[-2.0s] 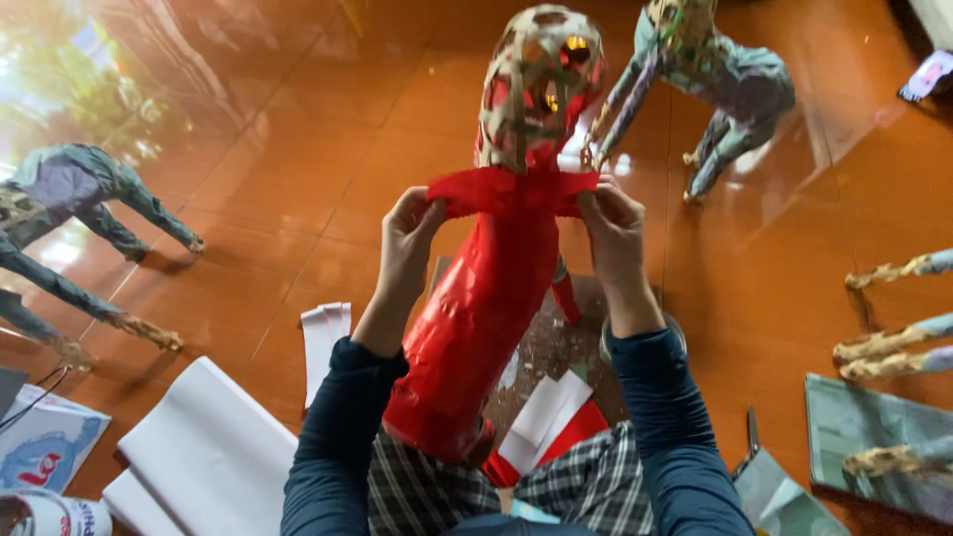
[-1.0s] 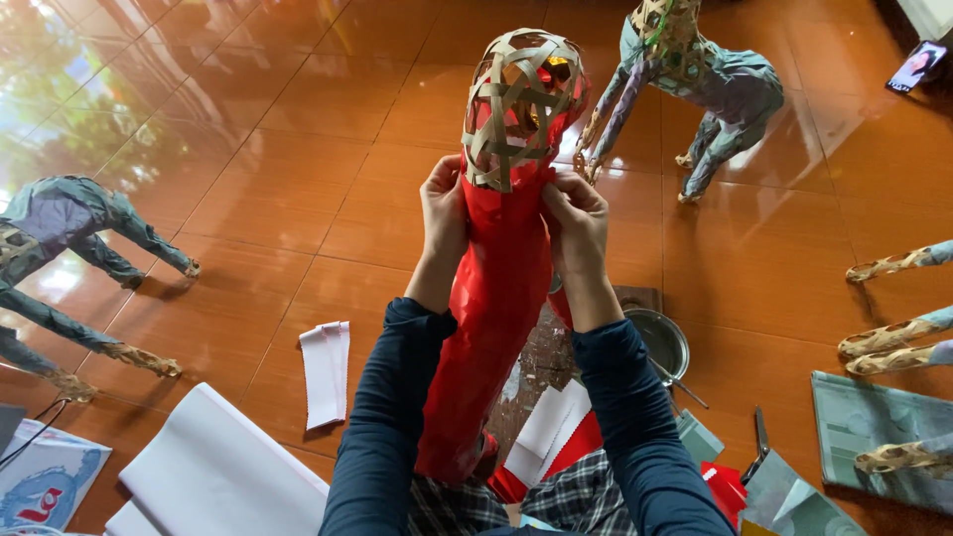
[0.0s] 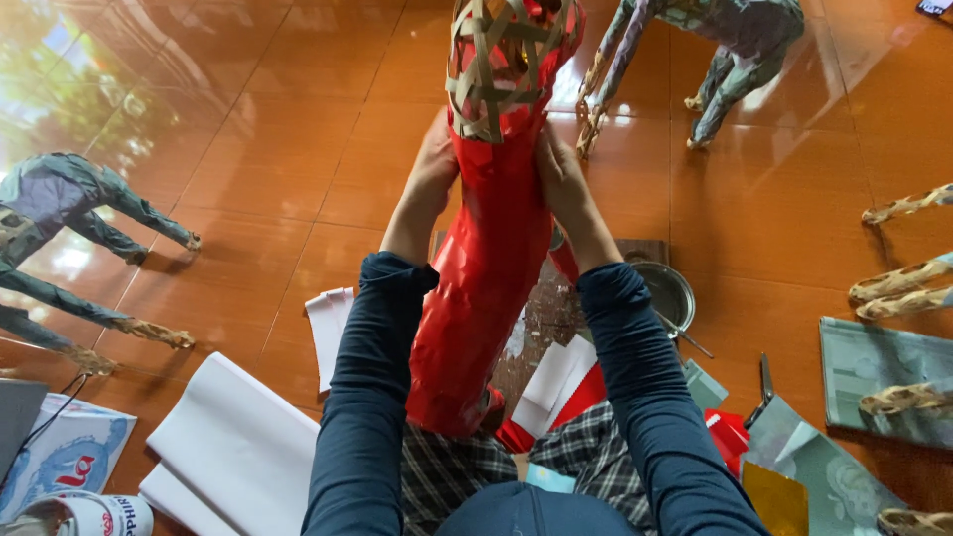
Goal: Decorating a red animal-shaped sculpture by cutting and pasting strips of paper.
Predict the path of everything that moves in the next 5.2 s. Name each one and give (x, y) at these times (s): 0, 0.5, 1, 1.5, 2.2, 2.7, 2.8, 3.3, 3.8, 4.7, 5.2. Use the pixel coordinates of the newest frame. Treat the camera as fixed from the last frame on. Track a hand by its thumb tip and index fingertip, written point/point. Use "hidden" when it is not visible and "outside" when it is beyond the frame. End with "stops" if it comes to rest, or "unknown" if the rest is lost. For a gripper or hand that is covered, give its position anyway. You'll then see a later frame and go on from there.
red paper strip with white back: (542, 387) (542, 387) (542, 387) (542, 387) (542, 387) (533, 367) (535, 371) (532, 355) (533, 370) (520, 376) (533, 376)
thin glue applicator stick: (666, 322) (666, 322) (666, 322) (666, 322) (666, 322) (641, 262) (641, 261) (622, 279) (534, 330) (579, 350) (637, 299)
left hand: (467, 111)/(468, 101) (433, 123)/(478, 139) (427, 122)/(472, 139) (461, 182)/(479, 153) (546, 373)/(542, 358) (540, 384)/(517, 367) (540, 385)/(518, 370) (534, 366)/(526, 357) (529, 371)/(526, 368) (517, 376)/(512, 377) (522, 368)/(525, 361)
right hand: (542, 135)/(519, 134) (538, 126)/(538, 125) (546, 112)/(536, 121) (591, 204)/(578, 189) (678, 350)/(682, 337) (640, 321)/(643, 300) (647, 321)/(643, 304) (648, 340)/(636, 330) (571, 375)/(557, 358) (618, 402)/(604, 388) (643, 332)/(641, 321)

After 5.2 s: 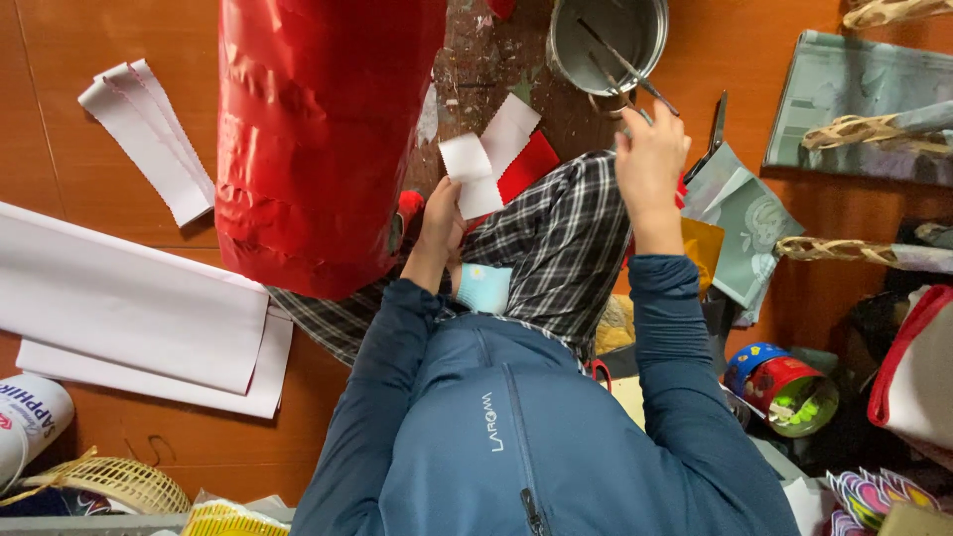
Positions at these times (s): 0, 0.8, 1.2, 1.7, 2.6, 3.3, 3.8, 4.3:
red paper strip with white back: (471, 174) (495, 179) (507, 179) (525, 184) outside outside outside outside
left hand: (458, 180)/(461, 167) (477, 178)/(490, 156) (490, 172)/(494, 145) (523, 218)/(511, 172) outside outside unknown
right hand: (617, 137)/(616, 121) (832, 240)/(862, 214) (583, 233)/(598, 196) (527, 207)/(540, 202) outside outside outside outside

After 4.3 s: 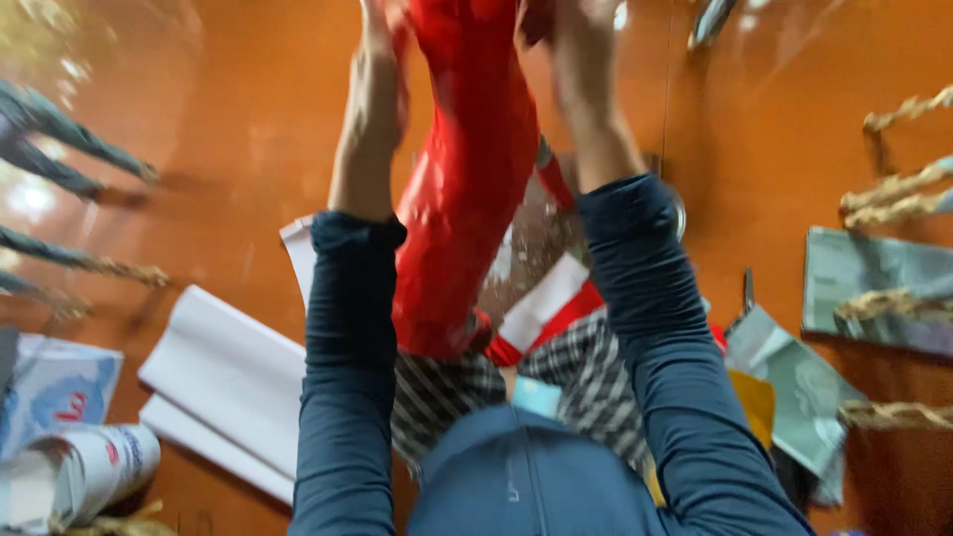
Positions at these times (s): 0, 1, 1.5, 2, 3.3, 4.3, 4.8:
red paper strip with white back: (542, 302) (543, 299) (522, 283) (511, 313) (508, 299) (540, 267) (557, 273)
thin glue applicator stick: hidden (626, 244) (598, 240) (517, 298) (522, 281) (618, 231) hidden
left hand: (352, 7)/outside (525, 329)/(511, 316) (513, 307)/(508, 305) (505, 306)/(494, 314) (502, 304)/(498, 307) (522, 257)/(536, 253) (554, 291)/(548, 260)
right hand: outside (647, 272)/(640, 260) (621, 276)/(613, 269) (543, 311)/(529, 303) (550, 320)/(537, 298) (629, 274)/(618, 247) (569, 280)/(569, 277)

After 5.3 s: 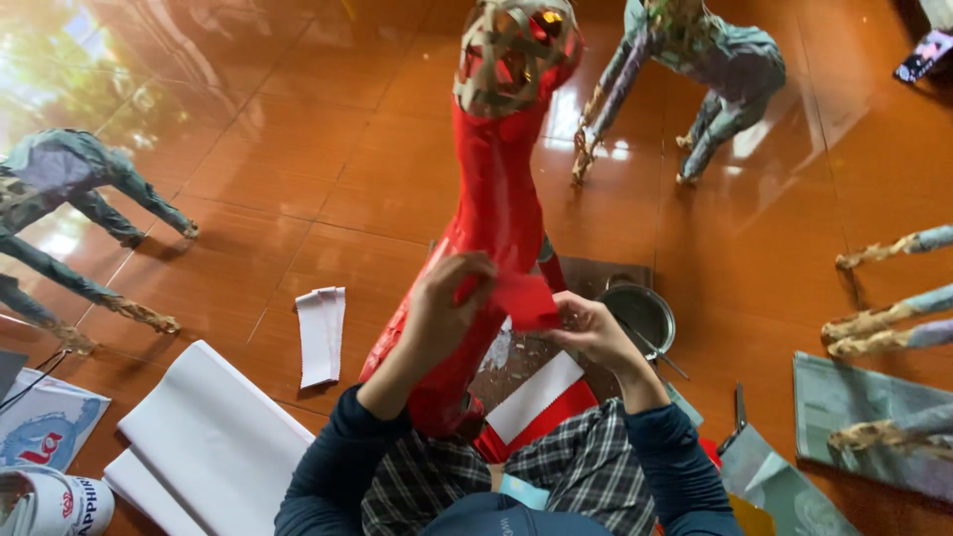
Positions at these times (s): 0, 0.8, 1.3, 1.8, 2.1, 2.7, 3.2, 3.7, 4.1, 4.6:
red paper strip with white back: (521, 299) (505, 96) (500, 93) (499, 104) (502, 94) (515, 109) stops
red paper strip with white back: (533, 396) (533, 396) (533, 396) (533, 396) (533, 396) (533, 396) (533, 396) (558, 328) (561, 300) (519, 310)
thin glue applicator stick: hidden hidden hidden hidden hidden hidden (627, 316) (616, 320) (607, 320) (531, 346)
left hand: (496, 284)/(495, 275) (442, 78)/(446, 83) (457, 83)/(458, 95) (467, 95)/(468, 111) (456, 83)/(458, 89) (416, 118)/(453, 102) (525, 394)/(516, 369) (515, 405)/(502, 388) (510, 385)/(508, 382) (500, 375)/(501, 375)
right hand: (541, 337)/(539, 312) (548, 121)/(562, 108) (533, 111)/(534, 120) (526, 114)/(532, 128) (543, 124)/(549, 110) (552, 182)/(547, 157) (571, 405)/(580, 369) (626, 357)/(628, 336) (626, 358)/(620, 346) (555, 374)/(543, 367)

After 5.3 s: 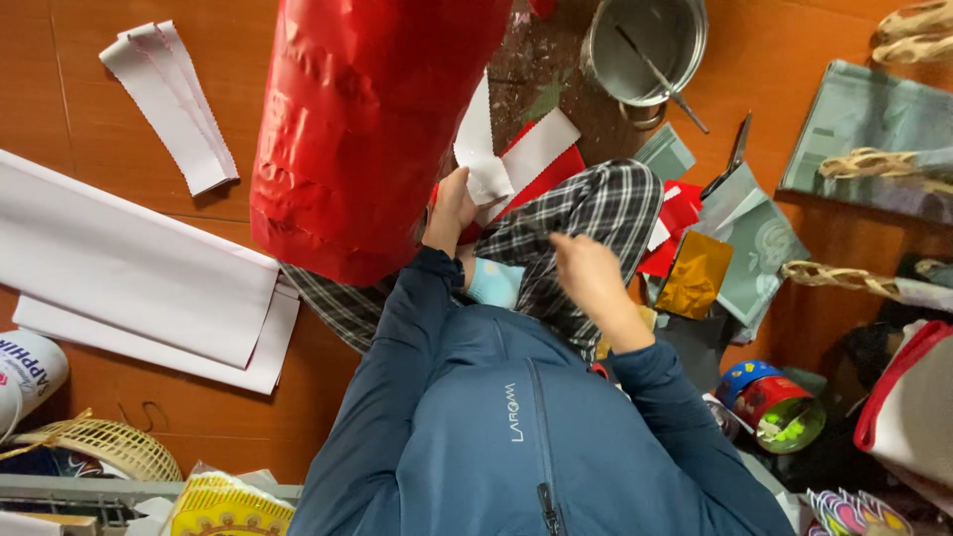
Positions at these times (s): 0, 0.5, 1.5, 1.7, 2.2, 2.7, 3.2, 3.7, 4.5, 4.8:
red paper strip with white back: (478, 144) (475, 150) (484, 152) (493, 168) (555, 207) (585, 214) hidden hidden hidden hidden
thin glue applicator stick: (529, 226) (532, 173) (555, 96) (622, 104) (659, 90) stops
left hand: (469, 159)/(464, 168) (466, 179)/(467, 180) (481, 179)/(483, 174) (482, 182)/(489, 180) (523, 187)/(499, 149) (522, 233)/(545, 235) unknown
right hand: (559, 261)/(549, 238) (573, 219)/(553, 195) (585, 160)/(579, 141) (635, 164)/(631, 147) (577, 209)/(586, 209) (612, 202)/(618, 183) unknown

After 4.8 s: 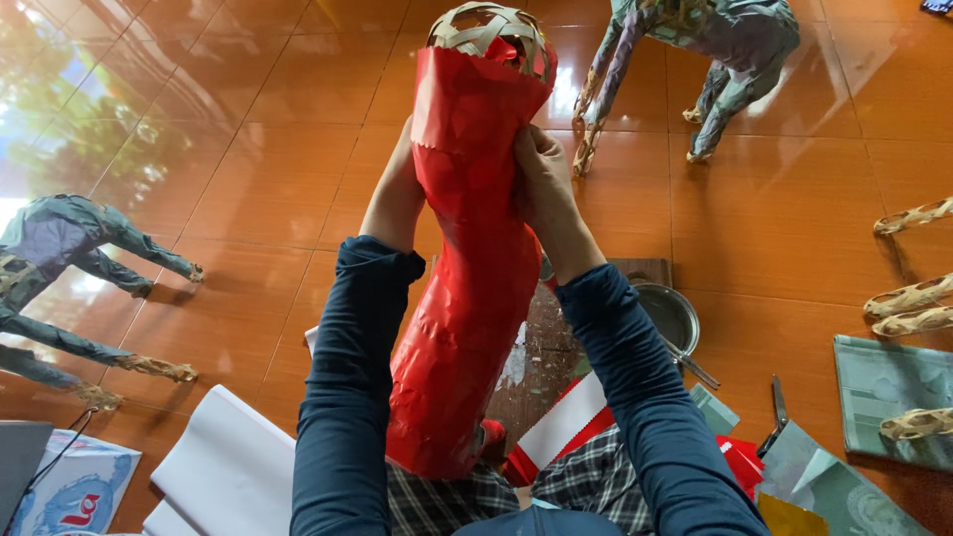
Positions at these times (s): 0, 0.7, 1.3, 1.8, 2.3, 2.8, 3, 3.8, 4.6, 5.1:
red paper strip with white back: (474, 106) (477, 85) (480, 81) (480, 81) hidden hidden hidden hidden hidden hidden
red paper strip with white back: (563, 421) (563, 421) (563, 421) (563, 421) (563, 421) (563, 421) (570, 387) (554, 376) (523, 372) (528, 358)
thin glue applicator stick: (656, 330) (656, 330) (656, 330) (656, 330) (656, 330) (656, 330) (656, 330) (631, 332) (544, 392) (576, 449)
left hand: (435, 91)/(445, 83) (392, 98)/(448, 105) (400, 99)/(455, 109) (414, 107)/(456, 105) unknown
right hand: (518, 123)/(510, 139) (534, 100)/(556, 66) (545, 145)/(552, 108) (495, 168)/(513, 119) (540, 195)/(532, 151) (581, 435)/(567, 418) (633, 388)/(628, 382) (665, 373)/(656, 356) (573, 421)/(560, 401) (602, 482)/(588, 463)

